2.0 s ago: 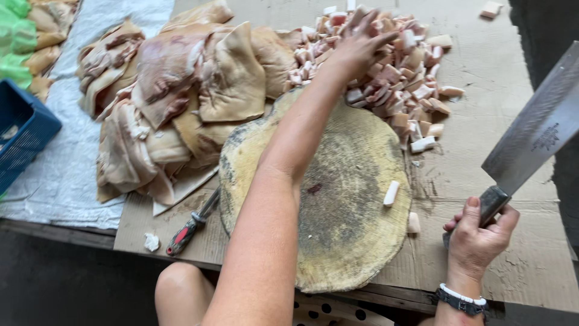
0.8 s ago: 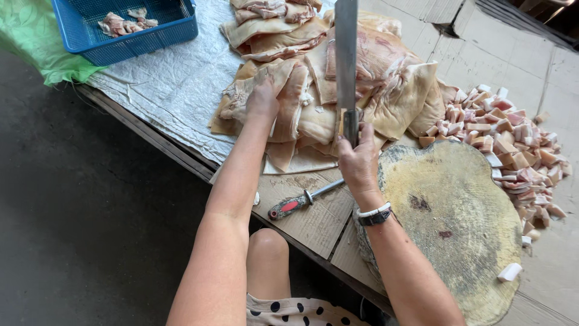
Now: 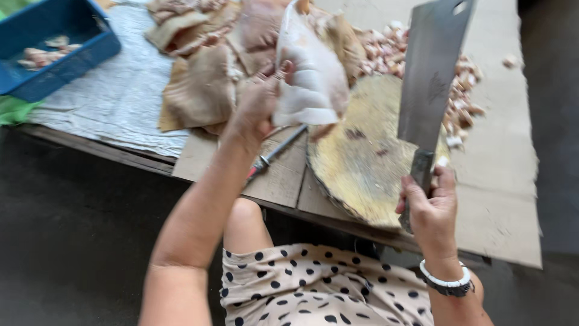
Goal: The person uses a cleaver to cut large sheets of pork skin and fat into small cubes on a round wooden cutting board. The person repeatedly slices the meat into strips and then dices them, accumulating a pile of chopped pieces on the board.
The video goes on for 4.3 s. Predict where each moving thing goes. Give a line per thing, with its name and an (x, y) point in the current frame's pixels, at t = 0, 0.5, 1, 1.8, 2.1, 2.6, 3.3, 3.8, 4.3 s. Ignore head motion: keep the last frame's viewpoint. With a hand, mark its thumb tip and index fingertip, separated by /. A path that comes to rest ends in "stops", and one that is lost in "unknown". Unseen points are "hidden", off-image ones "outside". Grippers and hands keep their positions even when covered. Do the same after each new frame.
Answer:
steel cleaver: (430, 91) (414, 189) (417, 178) (421, 203) (418, 191) (411, 203) (415, 222) (435, 184) (439, 203)
white pork fat slab: (306, 80) (369, 170) (373, 172) (381, 176) (369, 180) (372, 180) (370, 183) stops
left hand: (285, 67)/(292, 62) (344, 179)/(337, 158) (359, 165)/(356, 142) (372, 178)/(369, 145) (357, 194)/(346, 154) (356, 197)/(350, 156) (353, 199)/(356, 163) stops
right hand: (408, 180)/(417, 173) (417, 262)/(420, 253) (419, 256)/(427, 246) (428, 269)/(435, 267) (424, 252)/(433, 252) (421, 271)/(438, 266) (424, 291)/(437, 291) (434, 262)/(445, 261) (437, 262)/(439, 270)

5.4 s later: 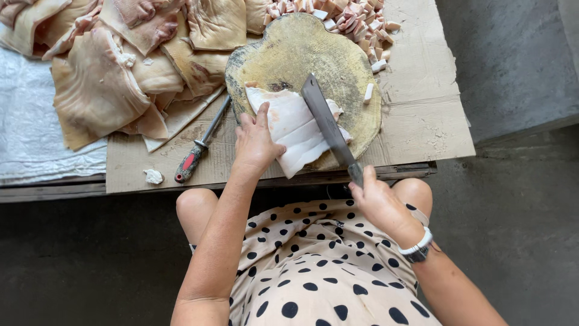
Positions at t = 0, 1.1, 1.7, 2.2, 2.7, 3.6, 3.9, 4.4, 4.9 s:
steel cleaver: (328, 127) (337, 135) (337, 120) (317, 148) (349, 111) (310, 135) (333, 127) (313, 162) (326, 131)
white pork fat slab: (293, 129) (298, 134) (293, 142) (285, 150) (281, 149) (279, 139) (279, 147) stops
left hand: (282, 155)/(263, 104) (280, 133)/(281, 94) (271, 147)/(273, 155) (271, 158)/(259, 165) (268, 157)/(257, 164) (276, 158)/(259, 153) (274, 163)/(262, 163) (271, 165)/(264, 168) (270, 166)/(263, 168)
right hand: (353, 186)/(366, 179) (360, 190)/(372, 184) (359, 188)/(363, 174) (352, 204)/(361, 191) (366, 193)/(372, 187) (339, 196)/(351, 189) (353, 184)/(358, 189) (343, 215)/(354, 203) (353, 212)/(362, 204)

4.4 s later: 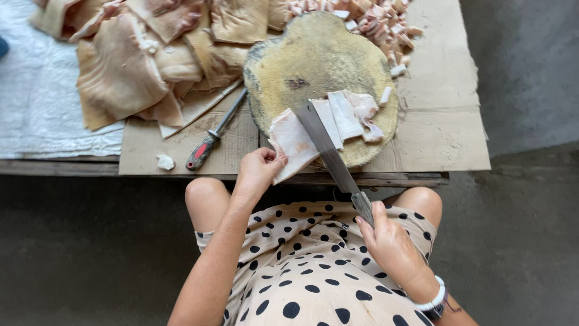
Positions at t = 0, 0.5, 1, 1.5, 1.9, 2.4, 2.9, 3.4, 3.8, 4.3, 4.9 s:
steel cleaver: (330, 156) (346, 126) (369, 108) (322, 142) (346, 107) (334, 148) (311, 110) (346, 113) (319, 146) (327, 147) (334, 147)
white pork fat slab: (292, 143) (295, 140) (308, 129) (304, 145) (298, 137) (304, 140) (318, 163) (299, 131) (299, 131) (297, 136) (303, 106)
left hand: (286, 156)/(279, 159) (285, 156)/(278, 158) (303, 142)/(289, 140) (292, 159)/(281, 153) (293, 159)/(284, 153) (297, 149)/(281, 126) (327, 155)/(321, 143) (294, 104)/(286, 91) (250, 135)/(246, 131) (292, 150)/(284, 147) (281, 125)/(275, 117)
right hand: (357, 213)/(369, 202) (368, 211)/(378, 204) (385, 189)/(390, 188) (349, 201)/(362, 187) (369, 190)/(376, 188) (371, 216)/(380, 215) (345, 179)/(358, 176) (368, 187)/(378, 184) (356, 201)/(369, 192) (360, 211)/(364, 211) (363, 212)/(372, 217)

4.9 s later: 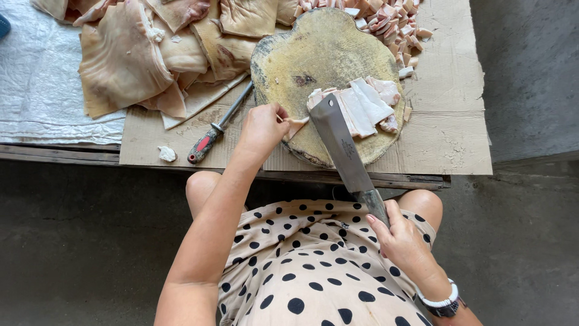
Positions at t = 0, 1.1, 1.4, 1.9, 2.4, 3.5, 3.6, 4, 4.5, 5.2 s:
steel cleaver: (341, 149) (324, 144) (370, 118) (395, 126) (401, 125) (363, 102) (344, 134) (359, 111) (352, 108) (376, 110)
white pork fat slab: (313, 107) (326, 115) (326, 115) (326, 115) (327, 115) (297, 140) (298, 140) (300, 143) (302, 143) (323, 118)
left hand: (289, 125)/(284, 116) (296, 139)/(289, 137) (301, 95)/(295, 87) (277, 83)/(276, 65) (325, 110)/(314, 89) (283, 144)/(274, 140) (284, 145)/(276, 141) (291, 144)/(283, 141) (295, 144)/(289, 138) (313, 114)/(308, 112)
right hand: (367, 216)/(376, 220) (354, 209)/(363, 212) (380, 198)/(382, 199) (398, 206)/(397, 206) (398, 206)/(397, 208) (372, 209)/(381, 203) (359, 214)/(372, 208) (374, 207)/(381, 204) (374, 204)/(383, 199) (391, 193)/(393, 195)

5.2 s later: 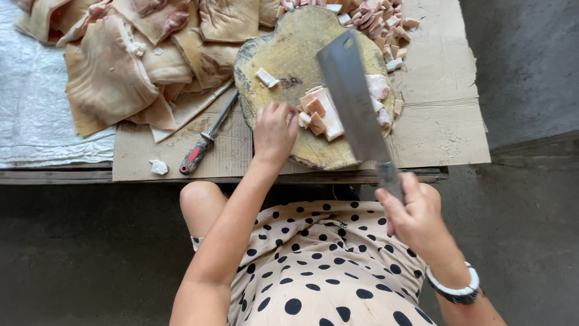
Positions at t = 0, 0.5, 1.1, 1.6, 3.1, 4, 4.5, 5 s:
steel cleaver: (356, 107) (415, 102) (334, 139) (321, 145) (304, 151) (423, 100) (367, 122) (331, 134)
pinkish pork fat strip: (329, 114) (331, 110) (279, 142) (288, 143) (286, 141) hidden hidden hidden
white pork fat strip: (345, 112) (345, 112) (345, 112) (345, 112) (345, 112) (348, 116) (293, 76) (284, 143)
left hand: (297, 116)/(292, 114) (334, 103)/(326, 92) (270, 144)/(257, 135) (277, 159)/(262, 147) (272, 148)/(260, 144) (339, 111)/(327, 98) (285, 82)/(292, 60) (274, 149)/(268, 141)
right hand: (378, 191)/(382, 192) (415, 194)/(416, 196) (357, 203)/(363, 208) (355, 211)/(368, 204) (341, 210)/(356, 200) (424, 199)/(427, 202) (387, 209)/(386, 206) (356, 199)/(364, 204)

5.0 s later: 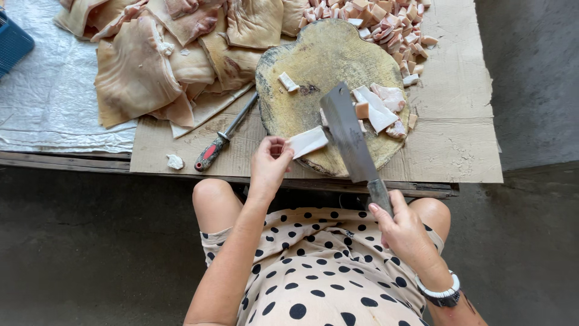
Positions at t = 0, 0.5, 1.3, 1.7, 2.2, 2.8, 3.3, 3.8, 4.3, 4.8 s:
steel cleaver: (350, 139) (342, 157) (349, 123) (357, 105) (345, 136) (490, 100) (351, 149) (349, 144) (342, 154) (332, 153)
tapered white pork fat strip: (375, 109) (375, 109) (375, 109) (375, 109) (375, 109) (373, 84) (286, 68) (311, 144) (302, 144) (300, 144)
left hand: (292, 149)/(286, 141) (291, 156)/(284, 149) (299, 151)/(287, 151) (300, 144)/(287, 150) (312, 143)/(307, 141) (376, 106)/(378, 101) (264, 71)/(271, 60) (293, 158)/(296, 153) (293, 151)/(281, 146) (295, 150)/(284, 145)
right hand: (371, 205)/(378, 210) (371, 219)/(374, 207) (364, 214)/(379, 207) (373, 212)/(383, 207) (376, 207)/(379, 206) (471, 201)/(474, 199) (382, 226)/(382, 224) (373, 209)/(376, 211) (369, 217)/(383, 213) (365, 217)/(376, 212)

